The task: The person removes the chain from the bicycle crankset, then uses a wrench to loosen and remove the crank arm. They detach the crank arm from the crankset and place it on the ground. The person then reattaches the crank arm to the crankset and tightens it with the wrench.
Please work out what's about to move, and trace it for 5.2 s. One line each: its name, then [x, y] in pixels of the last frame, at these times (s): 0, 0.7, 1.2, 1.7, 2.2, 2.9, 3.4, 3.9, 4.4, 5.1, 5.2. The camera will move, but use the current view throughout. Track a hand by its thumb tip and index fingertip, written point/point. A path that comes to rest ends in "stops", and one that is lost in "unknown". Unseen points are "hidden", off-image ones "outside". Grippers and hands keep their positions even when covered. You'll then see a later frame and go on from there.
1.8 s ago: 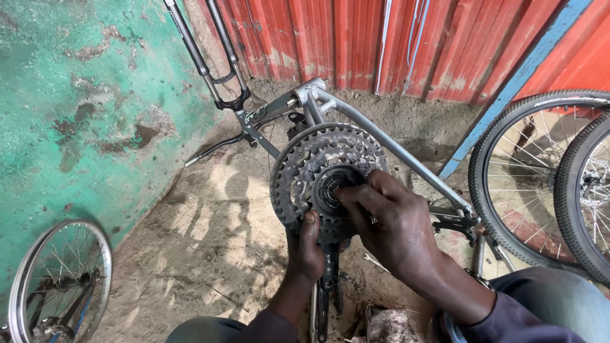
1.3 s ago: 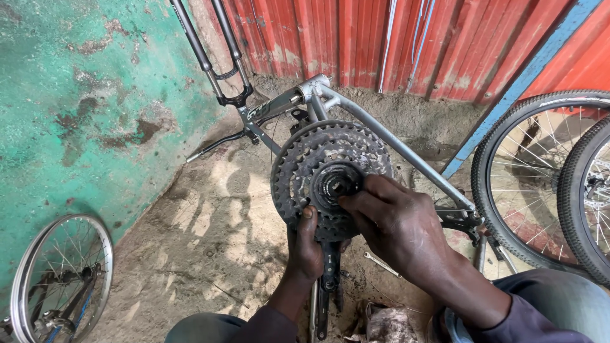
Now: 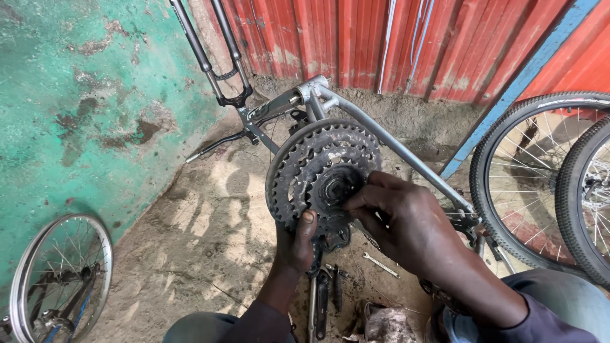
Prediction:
triple-chainring crankset with crank arm: [324, 179] [318, 200] [312, 194] [314, 189] [307, 187] [314, 175] [310, 167] [313, 176] [313, 191] stops
thin metal wire: [339, 207] [343, 188] [341, 200] [339, 201] [337, 197] [334, 192] [329, 193] [329, 196] [324, 192] [326, 190] [325, 197]
left hand: [309, 214]/[302, 177] [309, 210]/[295, 169] [325, 217]/[313, 204] [318, 219]/[305, 193] [312, 212]/[297, 187] [315, 192]/[304, 182] [299, 178]/[298, 184] [292, 179]/[289, 172] [290, 171]/[288, 177] [289, 173]/[289, 179] [285, 172]/[288, 180]
right hand: [361, 217]/[353, 212] [353, 196]/[346, 196] [353, 208]/[356, 206] [350, 212]/[351, 208] [341, 214]/[346, 221] [342, 196]/[347, 196] [335, 196]/[340, 198] [336, 197]/[342, 197] [341, 196]/[334, 196] [340, 194]/[335, 191] [334, 202]/[328, 202]

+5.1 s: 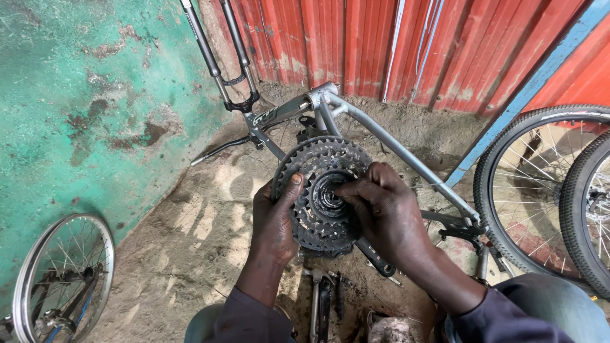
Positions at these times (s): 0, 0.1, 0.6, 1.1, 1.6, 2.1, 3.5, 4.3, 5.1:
triple-chainring crankset with crank arm: [323, 193] [324, 192] [323, 191] [325, 195] [319, 191] [320, 190] [333, 192] [339, 179] [308, 178]
thin metal wire: [333, 192] [332, 199] [331, 194] [335, 192] [335, 186] [336, 186] [369, 167] hidden [389, 152]
left hand: [297, 175]/[296, 180] [293, 174]/[295, 182] [294, 174]/[299, 178] [295, 179]/[297, 183] [302, 181]/[300, 178] [297, 182]/[297, 177] [340, 209]/[333, 201] [304, 200]/[314, 184] [263, 191]/[281, 175]
right hand: [346, 197]/[341, 194] [340, 204]/[335, 204] [342, 197]/[338, 197] [349, 192]/[343, 197] [347, 190]/[346, 191] [345, 191]/[345, 190] [381, 174]/[377, 171] [390, 170]/[379, 176] [397, 160]/[396, 162]

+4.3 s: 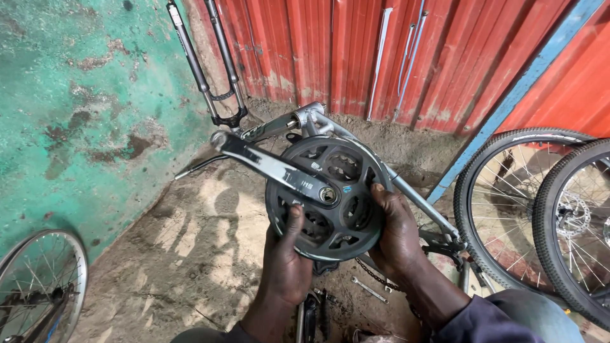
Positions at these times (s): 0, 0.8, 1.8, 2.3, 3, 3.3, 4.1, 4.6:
triple-chainring crankset with crank arm: [326, 197] [296, 196] [265, 221] [259, 226] [259, 232] [267, 228] [264, 226] [258, 252]
thin metal wire: hidden [373, 172] [306, 234] [290, 248] [290, 244] [297, 235] [303, 232] [304, 231]
left hand: [291, 217]/[301, 201] [250, 209]/[270, 192] [210, 196]/[236, 197] [203, 194]/[235, 192] [204, 202]/[238, 201] [210, 195]/[244, 198] [207, 188]/[235, 196] [211, 191]/[235, 202]
right hand: [375, 189]/[365, 195] [381, 180]/[380, 182] [321, 241]/[306, 222] [310, 260]/[299, 254] [309, 261]/[298, 252] [311, 251]/[303, 246] [316, 242]/[309, 236] [317, 240]/[309, 237]

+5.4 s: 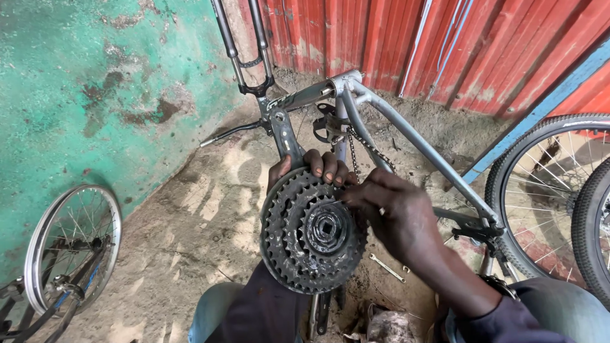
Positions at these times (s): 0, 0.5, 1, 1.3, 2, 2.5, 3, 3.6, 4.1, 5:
triple-chainring crankset with crank arm: [313, 231] [316, 234] [312, 232] [311, 217] [339, 235] [348, 236] [350, 239] [348, 239] [346, 239] [335, 302]
thin metal wire: [335, 201] [345, 200] [357, 200] [345, 209] [350, 187] [351, 184] [347, 187] [348, 188] [350, 186] hidden
left hand: [288, 159]/[311, 176] [305, 160]/[326, 181] [297, 160]/[318, 179] [283, 162]/[298, 170] [350, 176]/[352, 178] [337, 176]/[348, 182] [326, 168]/[338, 179] [329, 165]/[338, 181] [336, 168]/[342, 179] [309, 270]/[315, 286]
right hand: [352, 204]/[344, 204] [361, 197]/[355, 201] [369, 202]/[374, 205] [354, 216]/[352, 221] [358, 191]/[354, 193] [359, 192]/[352, 203] [356, 194]/[348, 202] [358, 196]/[347, 199] [363, 193]/[351, 207] [346, 283]/[343, 290]

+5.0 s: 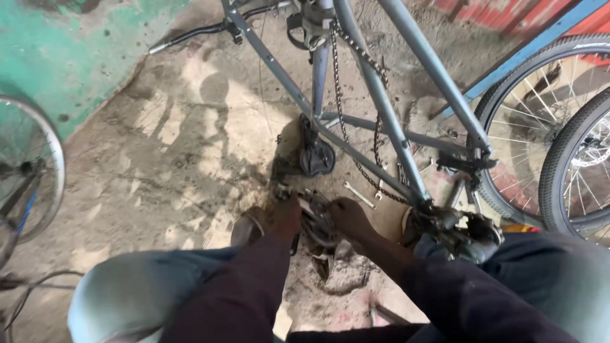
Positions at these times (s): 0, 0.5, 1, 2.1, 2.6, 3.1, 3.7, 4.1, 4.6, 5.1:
triple-chainring crankset with crank arm: [317, 219] [304, 205] [329, 234] [347, 260] stops
thin metal wire: hidden hidden hidden [365, 198] [358, 196] [368, 197] [364, 194] [360, 200] [381, 200] [386, 196]
dirty crumpled rag: [345, 272] [327, 250] [344, 294] hidden hidden hidden hidden hidden hidden hidden
left hand: [292, 189]/[298, 205] [270, 189]/[272, 195] [310, 221]/[305, 209] [343, 173]/[371, 184] [340, 159]/[362, 179] [342, 162]/[364, 176] [339, 154]/[357, 178] [341, 161]/[354, 172] [373, 202]/[373, 202] [367, 199]/[368, 199]
right hand: [330, 206]/[326, 212] [326, 235]/[346, 219] [333, 252]/[330, 250] [381, 225]/[363, 228] [371, 222]/[352, 222] [381, 221]/[354, 233] [377, 221]/[356, 221] [374, 222]/[357, 218] [400, 221]/[395, 226] [402, 222]/[396, 227]

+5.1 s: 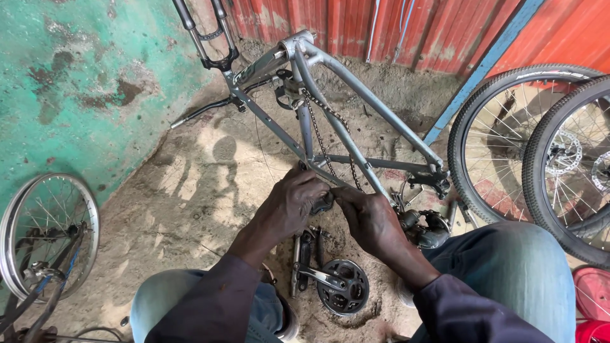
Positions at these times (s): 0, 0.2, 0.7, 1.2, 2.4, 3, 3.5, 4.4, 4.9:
thin metal wire: [330, 191] [330, 196] [331, 205] [363, 197] [381, 201] [482, 131] [486, 140] [459, 154] [478, 163]
grey bicycle frame with fork: [331, 114] [331, 114] [331, 114] [331, 114] [331, 114] [331, 114] [329, 117] [351, 113] [351, 113]
left hand: [319, 196]/[322, 198] [325, 199]/[324, 201] [328, 200]/[323, 208] [355, 198]/[354, 197] [378, 182]/[376, 154] [380, 186]/[384, 186] [429, 157]/[435, 156] [389, 169]/[388, 170] [370, 204]/[369, 202]
right hand: [340, 203]/[337, 208] [338, 207]/[334, 212] [338, 215]/[332, 220] [381, 196]/[381, 207] [382, 215]/[370, 212] [494, 131]/[484, 131] [488, 137]/[490, 136] [471, 156]/[471, 151] [491, 164]/[482, 164]

